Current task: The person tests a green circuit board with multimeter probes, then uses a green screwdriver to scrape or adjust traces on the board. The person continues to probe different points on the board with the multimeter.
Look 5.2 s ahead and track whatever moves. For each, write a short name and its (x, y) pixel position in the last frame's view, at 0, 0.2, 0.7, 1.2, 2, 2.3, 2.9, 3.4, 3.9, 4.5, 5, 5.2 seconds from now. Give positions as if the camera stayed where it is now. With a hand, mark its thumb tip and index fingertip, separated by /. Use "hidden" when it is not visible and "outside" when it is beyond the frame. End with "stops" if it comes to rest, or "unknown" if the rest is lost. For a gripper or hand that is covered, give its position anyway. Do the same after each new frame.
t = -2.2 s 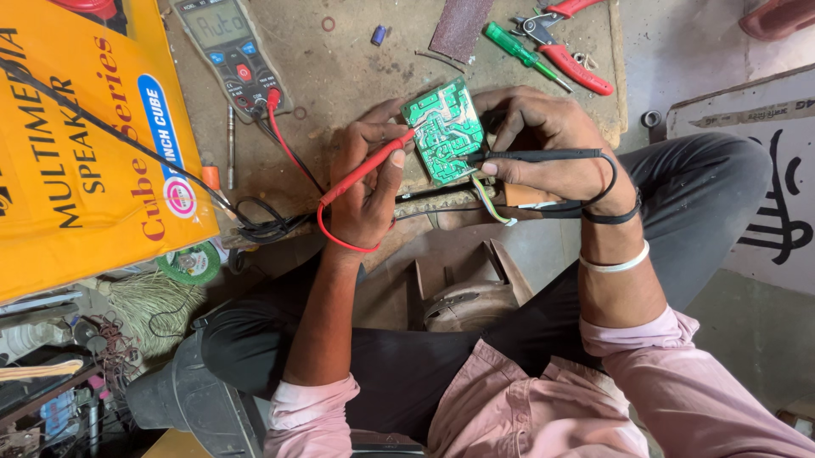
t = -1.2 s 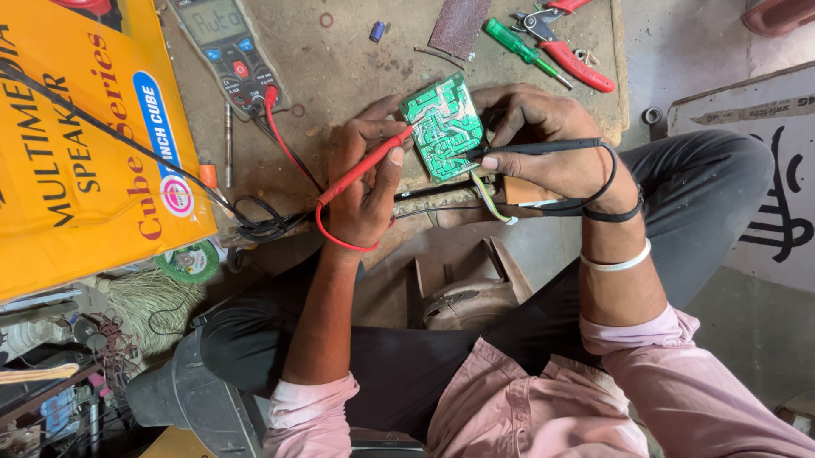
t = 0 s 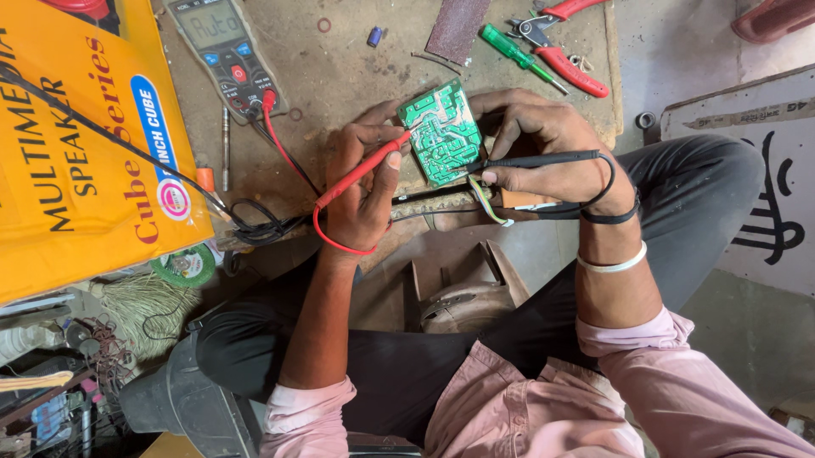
black multimeter probe: (534, 160) (534, 158) (535, 159) (534, 159) (535, 154) (535, 155) (535, 155) (535, 155) (538, 153) (540, 131) stops
right hand: (488, 181)/(503, 162) (485, 178)/(504, 158) (487, 179)/(503, 160) (487, 179)/(501, 162) (485, 173)/(502, 154) (484, 173)/(502, 154) (484, 173)/(502, 154) (484, 173)/(502, 154) (488, 168)/(506, 151) (496, 138)/(516, 120) (496, 129)/(514, 114) (497, 130)/(516, 115)

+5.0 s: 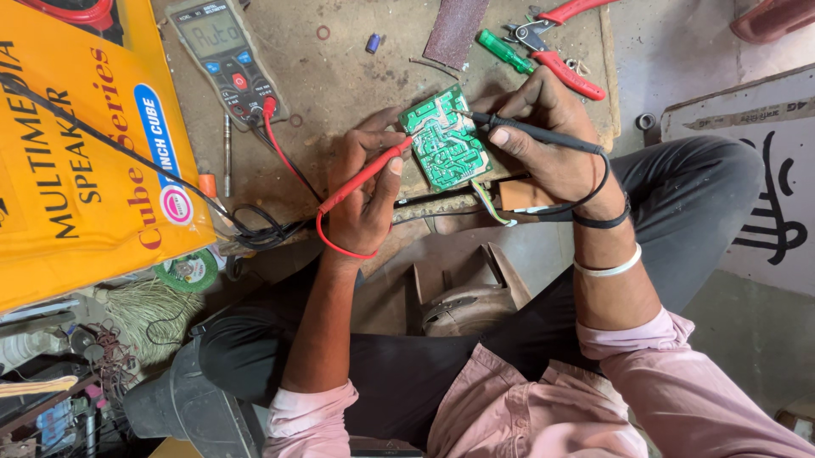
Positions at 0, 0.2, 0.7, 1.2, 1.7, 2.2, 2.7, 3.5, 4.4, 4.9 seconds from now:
black multimeter probe: (536, 132) (535, 133) (535, 132) (536, 133) (540, 131) (544, 122) (542, 124) (539, 136) (564, 92) (457, 143)
left hand: (396, 157)/(396, 141) (396, 158)/(398, 142) (396, 157)/(398, 142) (396, 157)/(398, 141) (396, 157)/(398, 142) (397, 160)/(396, 141) (396, 159)/(397, 140) (398, 157)/(397, 141) (385, 151)/(384, 132) (417, 175)/(406, 143)
right hand: (493, 133)/(511, 118) (494, 134)/(512, 119) (494, 134)/(510, 117) (493, 134)/(511, 117) (507, 130)/(513, 115) (556, 112)/(515, 98) (551, 112)/(512, 99) (494, 131)/(498, 102) (521, 95)/(510, 84) (449, 188)/(492, 163)

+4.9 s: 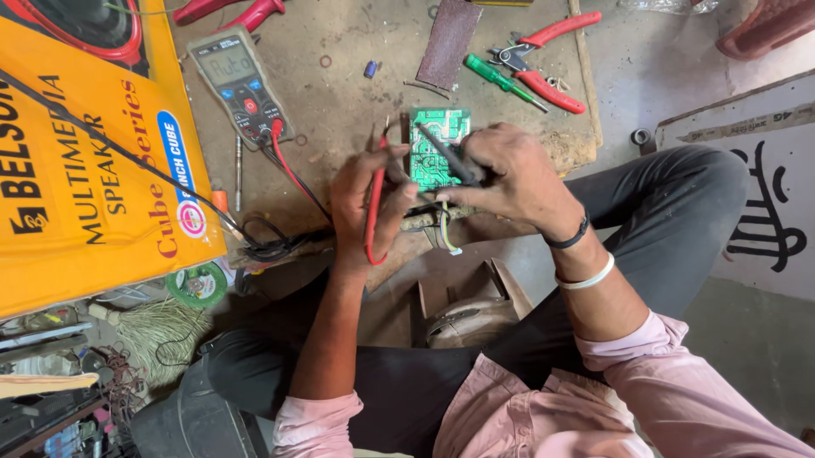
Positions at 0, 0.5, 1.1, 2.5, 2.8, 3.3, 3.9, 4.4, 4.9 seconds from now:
red multimeter probe: (376, 191) (332, 179) (293, 175) (307, 165) (350, 160) (405, 153) stops
black multimeter probe: (448, 155) (392, 146) (349, 155) (360, 110) (371, 89) stops
green screwdriver: (499, 80) (499, 80) (505, 74) (535, 161) (510, 153) (502, 162) (501, 161) (497, 165) (497, 166)
left hand: (411, 186)/(400, 156) (314, 179)/(350, 146) (271, 184)/(269, 140) (330, 137)/(294, 120) (374, 142)/(365, 122) (456, 193)/(425, 104) (454, 195)/(408, 105) stops
right hand: (443, 198)/(484, 173) (510, 96)/(522, 79) (517, 98)/(522, 77) (497, 160)/(509, 150) (484, 158)/(492, 146) (481, 166)/(468, 155) (470, 171)/(459, 155) stops

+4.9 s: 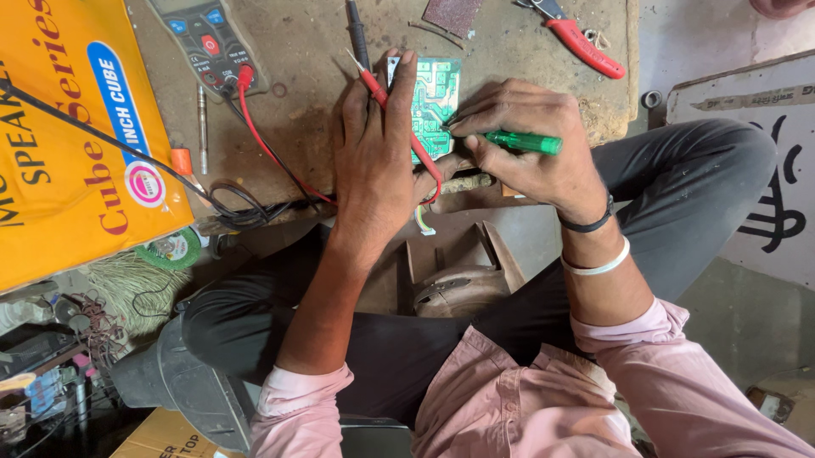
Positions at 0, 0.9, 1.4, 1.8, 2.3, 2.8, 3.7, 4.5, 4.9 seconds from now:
right hand: (474, 145)/(462, 127) (475, 139)/(463, 127) (476, 142)/(464, 127) (477, 141)/(464, 129) (475, 141)/(463, 128) (474, 140)/(464, 127) (474, 138)/(483, 127) stops

